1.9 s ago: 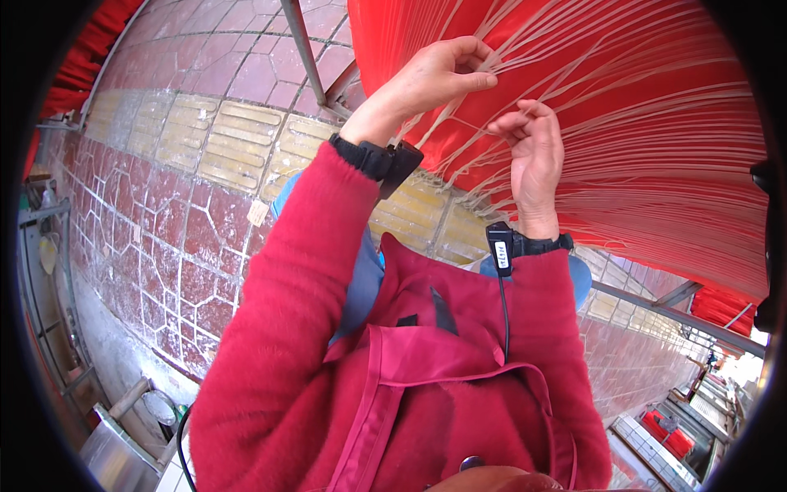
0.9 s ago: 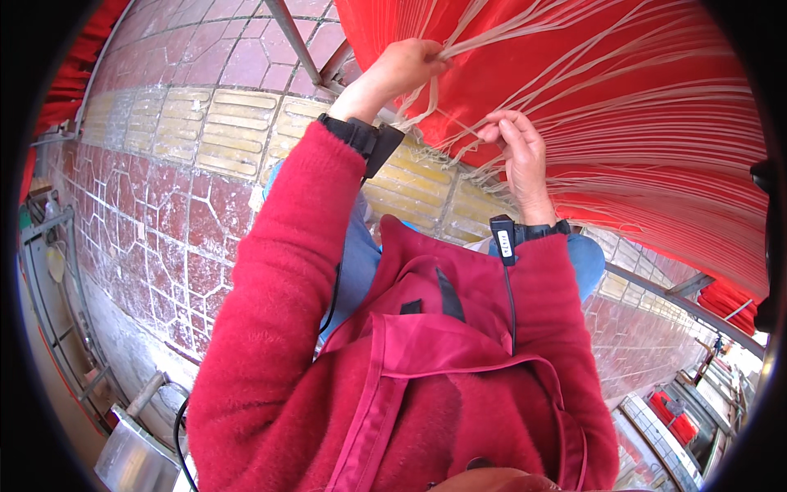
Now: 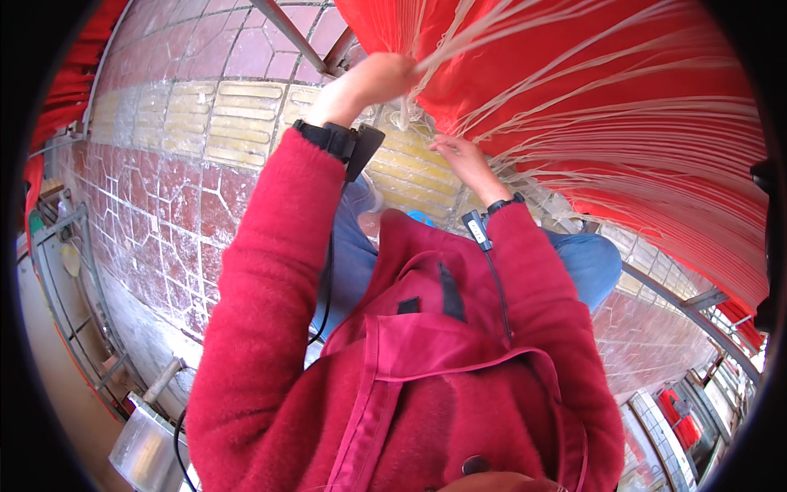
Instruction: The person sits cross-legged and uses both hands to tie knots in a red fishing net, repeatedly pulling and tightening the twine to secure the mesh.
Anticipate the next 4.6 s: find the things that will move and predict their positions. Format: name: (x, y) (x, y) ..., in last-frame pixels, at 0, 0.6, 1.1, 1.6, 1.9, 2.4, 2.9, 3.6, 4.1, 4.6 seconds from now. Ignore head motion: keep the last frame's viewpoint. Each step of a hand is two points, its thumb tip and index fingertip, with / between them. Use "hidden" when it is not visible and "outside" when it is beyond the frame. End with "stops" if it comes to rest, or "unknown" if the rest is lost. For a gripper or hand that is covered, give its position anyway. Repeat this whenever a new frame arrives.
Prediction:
bunch of pale strands: (423, 66) (396, 28) (425, 74) (430, 80) (433, 88) (541, 17) (527, 18) (505, 41) (474, 40) (443, 60)
left hand: (416, 81)/(408, 74) (393, 34)/(387, 30) (416, 87)/(409, 80) (419, 95)/(416, 85) (416, 106)/(423, 87) (538, 42)/(539, 25) (540, 45)/(529, 33) (515, 71)/(516, 58) (485, 65)/(489, 56) (439, 76)/(430, 68)
right hand: (438, 146)/(434, 147) (446, 146)/(434, 151) (462, 95)/(461, 97) (454, 123)/(447, 125) (534, 50)/(528, 33) (561, 27)/(541, 31) (570, 41)/(555, 43) (554, 68)/(540, 60) (556, 95)/(518, 86) (452, 109)/(444, 108)

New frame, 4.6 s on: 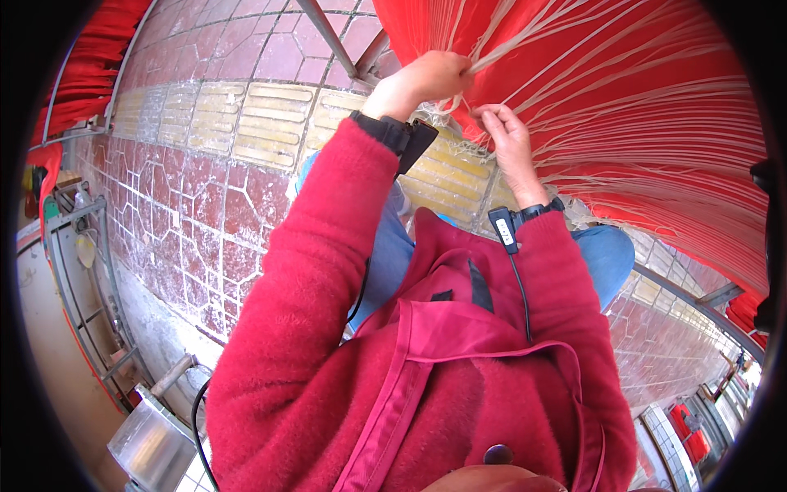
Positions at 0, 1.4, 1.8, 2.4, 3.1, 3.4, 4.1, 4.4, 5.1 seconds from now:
bunch of pale strands: (475, 66) (433, 74) (391, 28) (443, 97) (446, 108) (445, 114) (487, 64) (507, 53) (563, 26)
left hand: (471, 81)/(463, 73) (430, 85)/(425, 83) (380, 22)/(386, 16) (422, 109)/(420, 106) (424, 141)/(418, 125) (424, 153)/(419, 132) (496, 94)/(512, 69) (508, 83)/(515, 60) (578, 34)/(570, 37)
right hand: (485, 110)/(477, 110) (463, 165)/(458, 164) (459, 210)/(458, 210) (481, 120)/(475, 124) (510, 90)/(504, 79) (489, 84)/(487, 65) (529, 79)/(555, 54) (564, 51)/(555, 36) (568, 49)/(557, 43)

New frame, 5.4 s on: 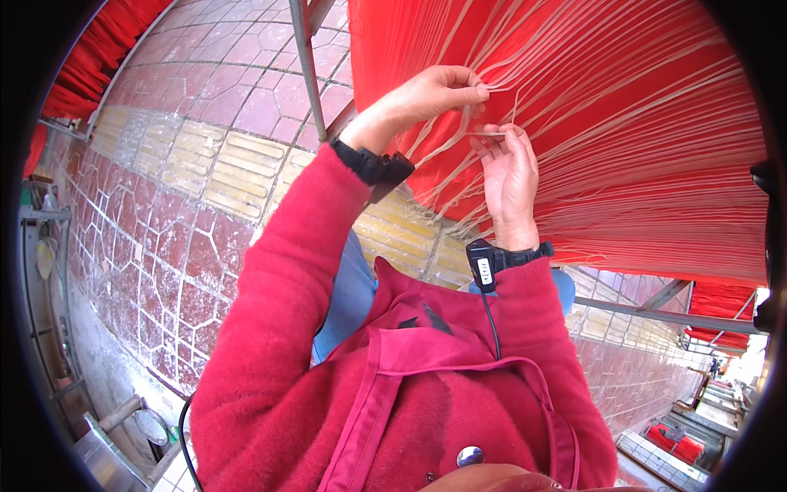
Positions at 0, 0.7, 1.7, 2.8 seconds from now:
bunch of pale strands: (477, 84) (452, 138) (416, 160) (402, 181)
left hand: (488, 94)/(488, 99) (455, 154)/(455, 147) (415, 174)/(412, 163) (402, 206)/(397, 198)
right hand: (513, 132)/(506, 126) (468, 151)/(469, 150) (431, 170)/(430, 168) (404, 200)/(405, 192)

